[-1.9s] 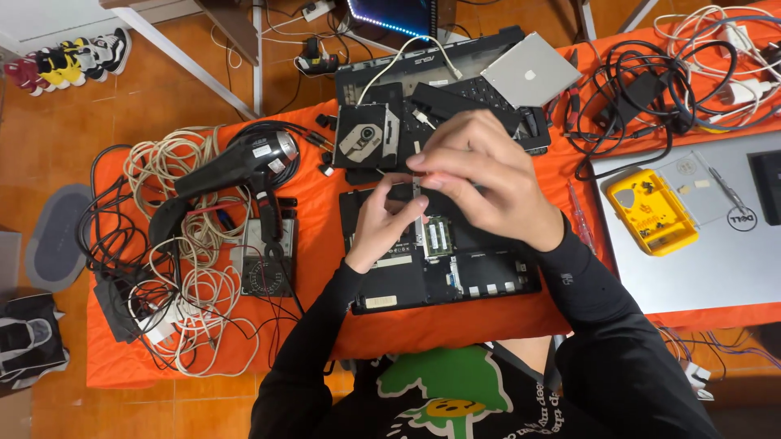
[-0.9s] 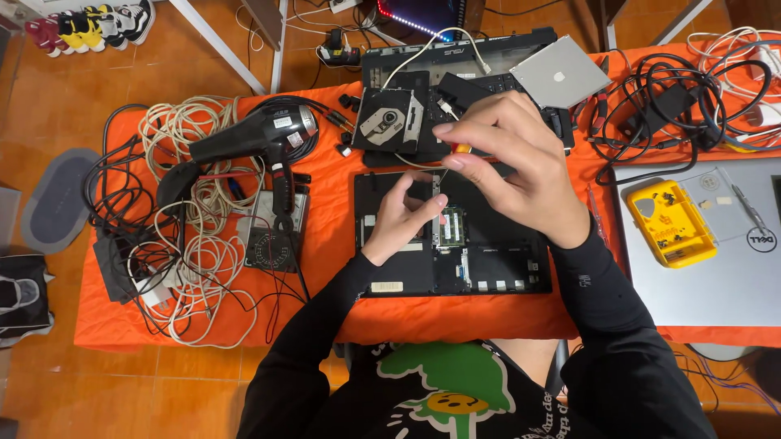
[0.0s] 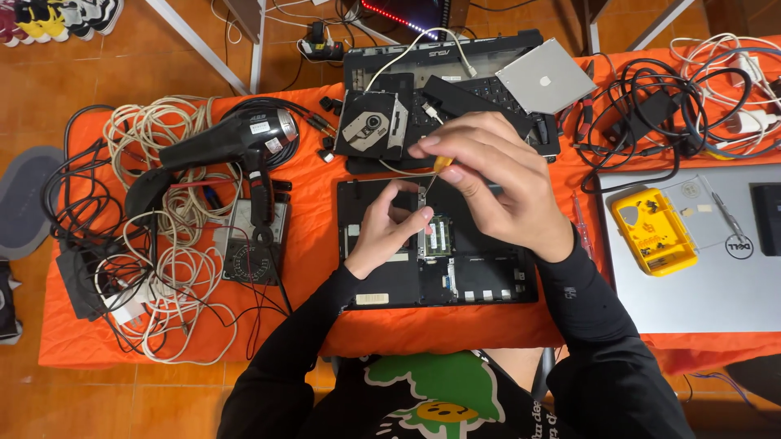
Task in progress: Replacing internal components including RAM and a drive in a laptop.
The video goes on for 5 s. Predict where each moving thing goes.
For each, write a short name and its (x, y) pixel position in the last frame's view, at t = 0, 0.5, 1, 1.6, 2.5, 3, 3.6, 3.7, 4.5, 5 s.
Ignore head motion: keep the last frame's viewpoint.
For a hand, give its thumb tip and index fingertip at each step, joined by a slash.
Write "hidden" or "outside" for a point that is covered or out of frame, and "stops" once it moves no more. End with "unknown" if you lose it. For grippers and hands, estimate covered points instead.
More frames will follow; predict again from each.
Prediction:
yellow and red screwdriver: (439, 165) (444, 170) (458, 163) outside (760, 243) (752, 244) (749, 245) (749, 245) (732, 226) (631, 145)
laptop drive in metal caddy: (421, 205) (425, 208) (420, 211) (410, 203) (418, 202) (418, 203) (419, 204) (419, 205) (412, 201) (399, 176)
left hand: (429, 211)/(420, 194) (432, 213)/(423, 194) (425, 208)/(418, 188) (402, 181)/(411, 166) (421, 196)/(410, 162) (423, 199)/(413, 165) (425, 203)/(416, 167) (426, 203)/(417, 168) (418, 202)/(409, 169) (404, 180)/(382, 144)
right hand: (434, 173)/(427, 146) (435, 175)/(443, 151) (450, 167)/(451, 138) outside outside outside outside outside (779, 230)/(764, 230) (614, 154)/(612, 152)

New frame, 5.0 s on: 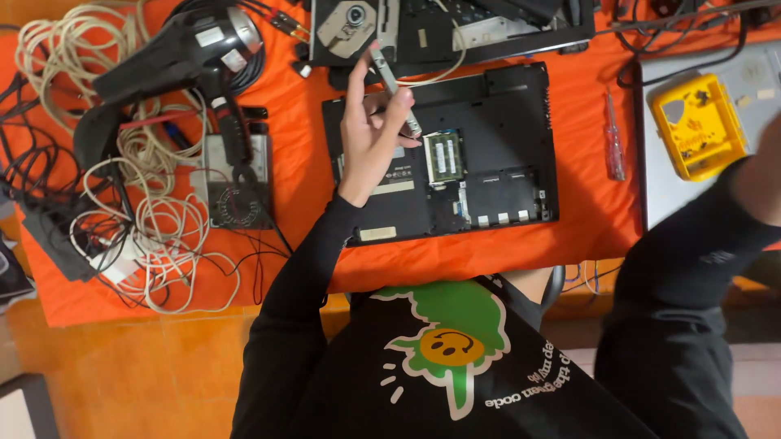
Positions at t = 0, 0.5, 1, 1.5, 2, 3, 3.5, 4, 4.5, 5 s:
yellow and red screwdriver: (726, 11) (593, 27) (523, 64) (484, 85) (474, 90) (464, 91) (446, 117) (428, 128) (423, 125) (434, 108)
left hand: (402, 96)/(368, 47) (399, 101)/(362, 62) (395, 103)/(362, 67) (406, 111)/(372, 68) (404, 109)/(373, 67) (432, 145)/(382, 67) (431, 137)/(374, 64) (428, 131)/(370, 60) stops
right hand: (697, 29)/(692, 24) (608, 84)/(614, 70) (544, 57)/(567, 19) (503, 89)/(534, 36) (490, 91)/(514, 44) (458, 98)/(484, 61) (434, 134)/(443, 81) (428, 145)/(430, 99) (427, 135)/(427, 102) (434, 118)/(431, 88)

